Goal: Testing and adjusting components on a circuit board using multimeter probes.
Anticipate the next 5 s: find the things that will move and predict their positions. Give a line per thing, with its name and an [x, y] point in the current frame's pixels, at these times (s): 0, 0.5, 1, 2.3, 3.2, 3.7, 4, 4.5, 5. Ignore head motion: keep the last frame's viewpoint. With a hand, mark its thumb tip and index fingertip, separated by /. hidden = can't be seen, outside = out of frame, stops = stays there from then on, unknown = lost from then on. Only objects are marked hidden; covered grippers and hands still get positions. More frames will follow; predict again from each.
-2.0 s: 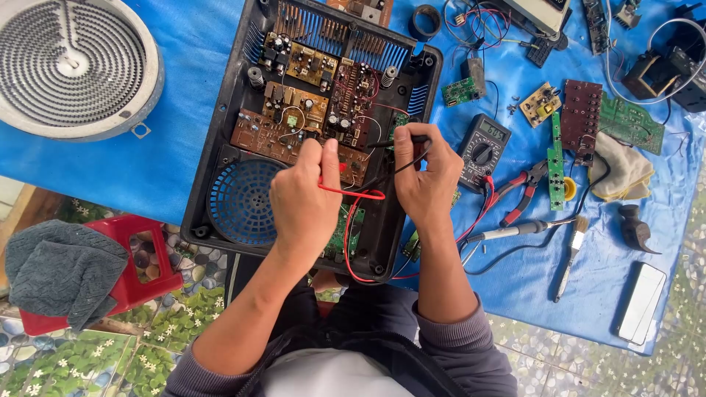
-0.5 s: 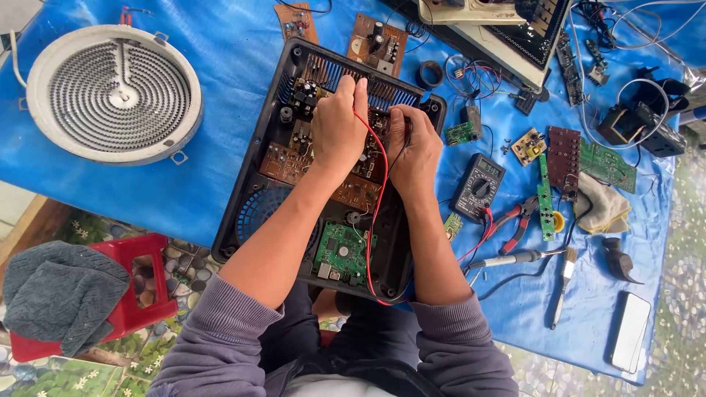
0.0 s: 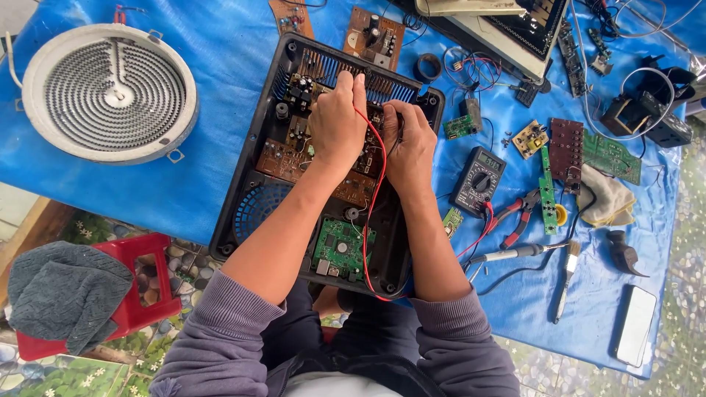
right hand: [388, 110]/[386, 107] [383, 113]/[381, 107] [382, 113]/[381, 108] [375, 117]/[374, 118] stops

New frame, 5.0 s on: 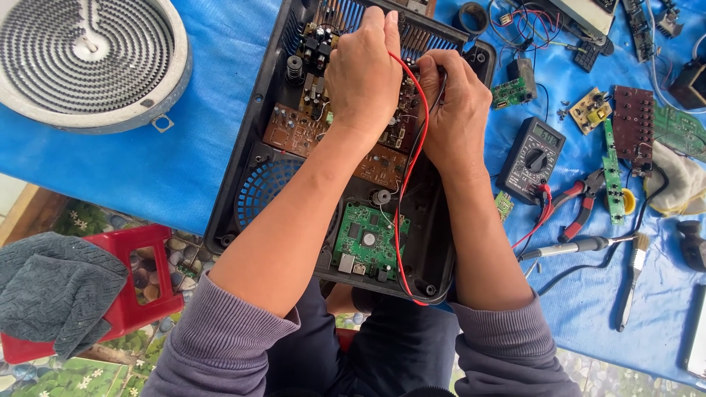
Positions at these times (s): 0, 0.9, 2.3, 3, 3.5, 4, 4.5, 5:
red multimeter probe with lead: [389, 52] [393, 56] [406, 60] [395, 52] stops
left hand: [391, 15]/[385, 32] [392, 20]/[387, 26] [381, 58]/[383, 68] [381, 50]/[381, 67] [384, 37]/[379, 53] [387, 30]/[381, 48] [388, 27]/[381, 47] [387, 23]/[381, 49]

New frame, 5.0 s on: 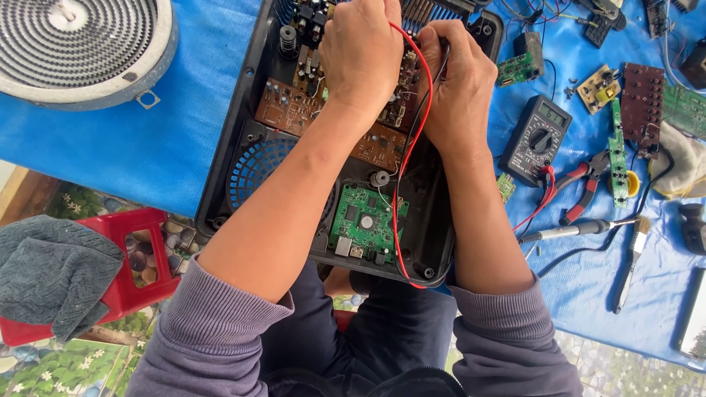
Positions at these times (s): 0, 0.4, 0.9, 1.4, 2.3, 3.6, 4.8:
red multimeter probe with lead: [390, 23] [390, 23] [387, 21] [389, 22] [387, 22] [388, 20] [373, 29]

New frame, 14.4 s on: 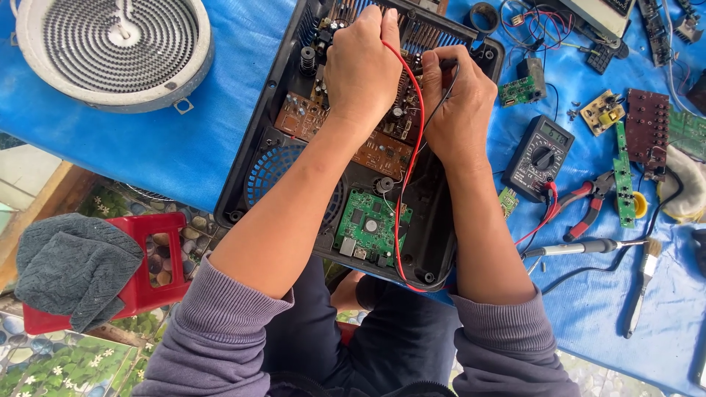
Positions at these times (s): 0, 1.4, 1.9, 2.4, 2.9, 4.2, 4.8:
black multimeter probe with lead: [445, 64] [439, 65] [441, 66] [445, 64] [445, 64] [465, 63] [455, 63]
left hand: [388, 10]/[382, 42] [389, 20]/[384, 46] [390, 17]/[384, 47] [390, 20]/[381, 45] [391, 24]/[384, 49] [380, 21]/[387, 49] [383, 21]/[387, 47]
right hand: [428, 53]/[427, 64] [422, 58]/[424, 67] [424, 56]/[426, 68] [427, 54]/[426, 67] [427, 54]/[426, 67] [452, 44]/[441, 57] [439, 47]/[432, 58]

